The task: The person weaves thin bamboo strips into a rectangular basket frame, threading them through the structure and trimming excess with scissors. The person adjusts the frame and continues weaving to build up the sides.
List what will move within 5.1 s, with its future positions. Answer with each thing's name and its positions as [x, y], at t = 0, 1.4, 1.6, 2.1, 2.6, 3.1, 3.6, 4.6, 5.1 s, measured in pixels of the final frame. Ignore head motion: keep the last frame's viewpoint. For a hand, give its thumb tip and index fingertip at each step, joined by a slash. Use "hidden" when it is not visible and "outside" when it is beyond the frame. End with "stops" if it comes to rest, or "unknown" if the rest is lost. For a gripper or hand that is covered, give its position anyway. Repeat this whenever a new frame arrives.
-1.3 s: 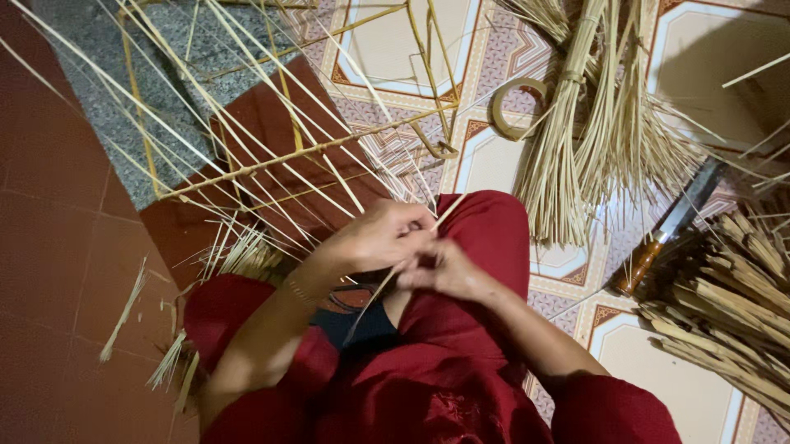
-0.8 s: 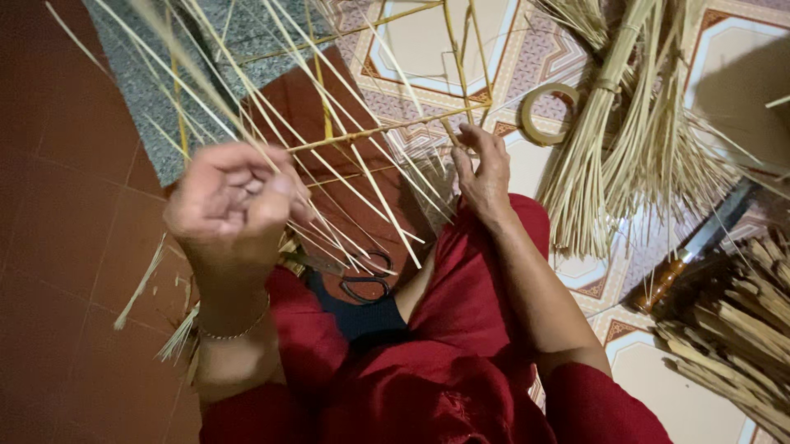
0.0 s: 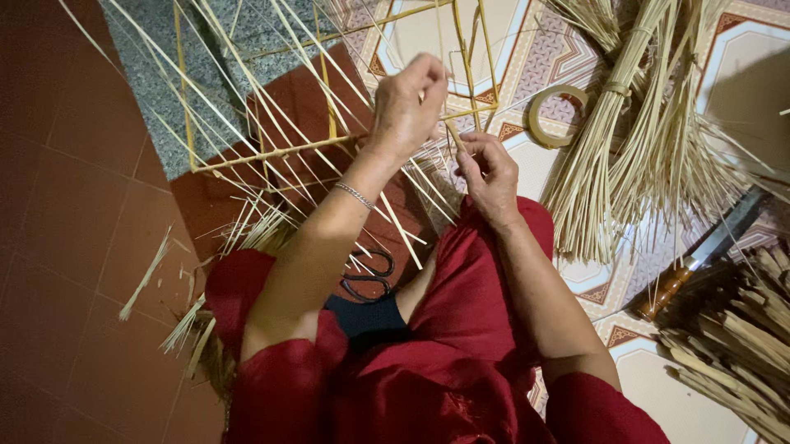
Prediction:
rectangular basket frame: [328, 80] [311, 89] [308, 87] [317, 75] [323, 69] [315, 74] [320, 81] [329, 73] [329, 77]
thin bamboo strip: [441, 55] [395, 75] [396, 80] [391, 72] [401, 78] stops
flat tan binding strip: [456, 136] [448, 132] [444, 130] [445, 130] [477, 114] [460, 64] [460, 58] [451, 147] [474, 122]
left hand: [440, 78]/[447, 85] [377, 178]/[403, 153] [404, 151]/[412, 132] [441, 103]/[438, 109] [443, 107]/[440, 114] [439, 117]/[451, 103] [450, 119]/[448, 119] [441, 133]/[451, 117] [448, 137]/[456, 103]
right hand: [460, 154]/[462, 152] [451, 141]/[450, 134] [447, 141]/[449, 136] [448, 142]/[448, 132] [488, 120]/[498, 120] [460, 95]/[475, 101] [450, 160]/[453, 156] [455, 151]/[456, 154] [480, 129]/[489, 124]

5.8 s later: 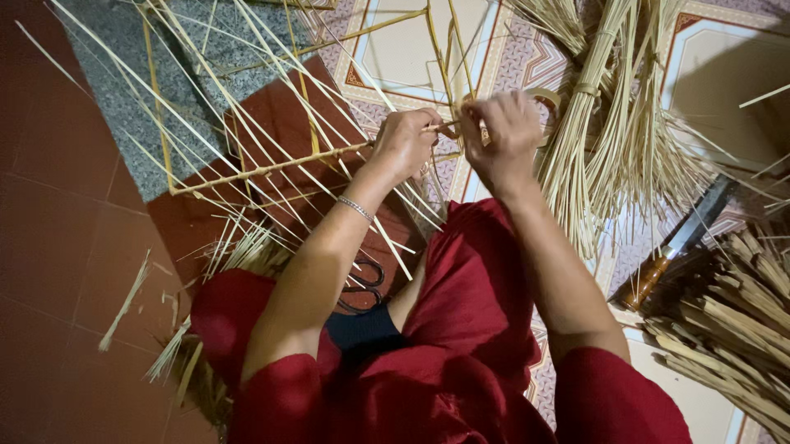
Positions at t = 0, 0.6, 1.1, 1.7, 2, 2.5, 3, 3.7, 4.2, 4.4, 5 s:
rectangular basket frame: [306, 92] [315, 90] [313, 89] [312, 89] [310, 89] [309, 91] [315, 87] [327, 87] [338, 83] [340, 81] [345, 88]
thin bamboo strip: [377, 89] [385, 89] [384, 89] [383, 90] [379, 90] [380, 92] [383, 88] [391, 85] [403, 83] [406, 82] [425, 97]
flat tan binding strip: [454, 123] [477, 117] [459, 116] [464, 154] [461, 155] [451, 156] [471, 167] [507, 139] stops
left hand: [426, 136]/[438, 128] [440, 133]/[434, 114] [435, 128]/[449, 110] [444, 131]/[445, 119] [444, 130]/[439, 111] [437, 130]/[437, 106] [445, 124]/[446, 114] [444, 119]/[439, 124] [446, 122]/[442, 120] [450, 122]/[438, 102] [448, 163]/[444, 142]
right hand: [458, 108]/[465, 107] [477, 107]/[485, 111] [469, 79]/[474, 88] [457, 149]/[459, 140] [458, 141]/[460, 141] [461, 136]/[460, 139] [464, 139]/[470, 128] [499, 158]/[499, 160] [566, 174]/[572, 177] [574, 178]/[575, 183] [548, 231]/[548, 231]

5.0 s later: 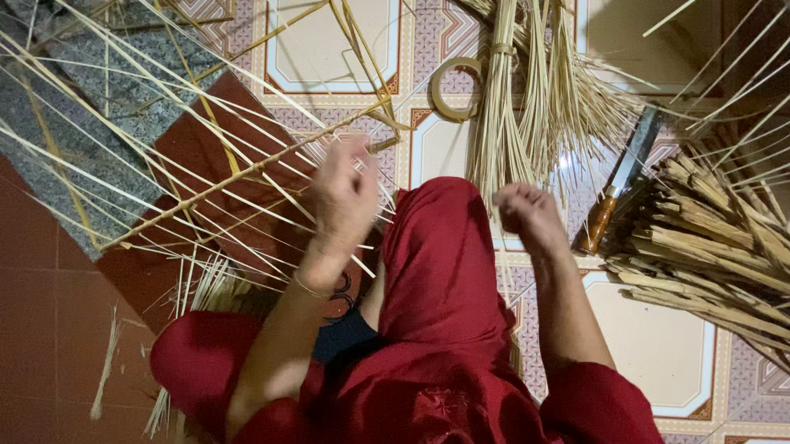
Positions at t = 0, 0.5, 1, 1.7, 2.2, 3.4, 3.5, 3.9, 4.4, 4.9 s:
thin bamboo strip: [501, 234] [395, 259] [363, 259] [133, 306] [138, 298] [340, 54] [340, 55] [334, 60] [341, 55] [355, 77]
flat tan binding strip: [388, 120] [388, 120] [388, 120] [388, 120] [388, 120] [381, 133] [383, 135] [361, 88] [366, 32] [311, 72]
left hand: [377, 158]/[368, 137] [421, 211]/[418, 212] [338, 285]/[337, 298] [247, 335]/[240, 323] [221, 298]/[207, 287] [360, 89]/[360, 89] [363, 92]/[363, 92] [358, 81]/[356, 88] [371, 101]/[365, 84] [371, 102]/[375, 99]
right hand: [500, 200]/[500, 200] [413, 246]/[411, 245] [501, 244]/[489, 238] [528, 245]/[524, 224] [519, 208]/[527, 187] [399, 132]/[402, 132] [407, 130]/[410, 126] [401, 90]/[398, 77] [379, 56]/[377, 55] [380, 135]/[380, 125]

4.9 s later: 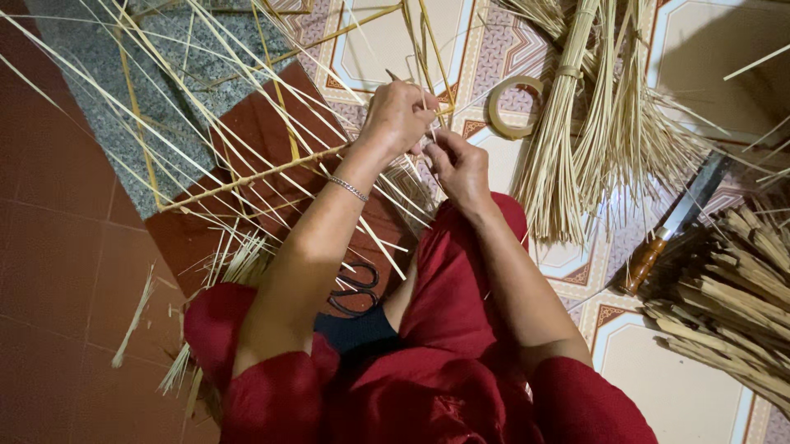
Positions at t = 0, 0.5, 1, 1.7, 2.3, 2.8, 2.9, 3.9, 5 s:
flat tan binding strip: [397, 81] [442, 141] [429, 153] [475, 121] [444, 99] [447, 109] [443, 118] [443, 96] [454, 148]
left hand: [430, 112]/[433, 110] [431, 109]/[430, 115] [434, 105]/[434, 93] [428, 130]/[434, 103] [424, 121]/[431, 96] [428, 127]/[439, 117] [423, 131]/[441, 125] [435, 118]/[439, 112] [438, 126]/[438, 108]
right hand: [432, 145]/[432, 136] [427, 149]/[443, 142] [436, 143]/[434, 150] [464, 128]/[464, 115] [458, 69]/[456, 76] [460, 92]/[463, 94] [453, 124]/[460, 120] [444, 74]/[448, 50] [457, 130]/[458, 132]

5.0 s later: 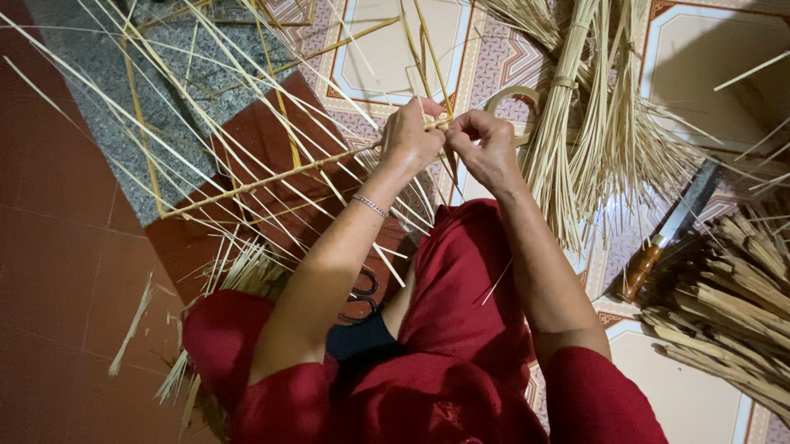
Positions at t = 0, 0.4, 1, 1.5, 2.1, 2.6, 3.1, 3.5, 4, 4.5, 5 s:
flat tan binding strip: [449, 150] [448, 133] [456, 143] [457, 135] [457, 132] [448, 143] stops
left hand: [433, 129]/[433, 112] [433, 133]/[433, 115] [443, 119]/[438, 126] [441, 128]/[433, 124] [433, 130]/[433, 123] [438, 129]/[435, 118] [440, 122]/[439, 117] [439, 111]/[436, 116] stops
right hand: [452, 133]/[453, 136] [459, 128]/[456, 129] [467, 143]/[471, 143] [461, 145]/[468, 142] [478, 145]/[474, 134] [454, 158]/[456, 151] [456, 79]/[465, 84] [456, 89]/[452, 85] [450, 100]/[446, 89] [442, 96]/[447, 88] [448, 102]/[450, 88]

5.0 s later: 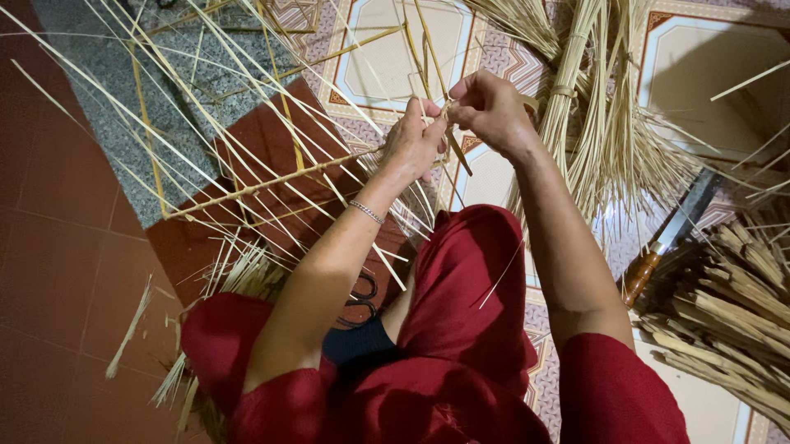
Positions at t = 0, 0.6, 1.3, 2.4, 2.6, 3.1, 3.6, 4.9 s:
left hand: [443, 121]/[434, 116] [444, 122]/[446, 115] [444, 128]/[436, 124] [451, 119]/[444, 123] [454, 120]/[444, 124] [453, 116]/[439, 117] [374, 139]/[367, 113] [225, 179]/[200, 163]
right hand: [453, 110]/[454, 95] [452, 115]/[456, 99] [472, 132]/[469, 141] [447, 136]/[447, 150] [446, 136]/[442, 145] [443, 142]/[445, 152] [474, 146]/[475, 135] [436, 162]/[432, 157]

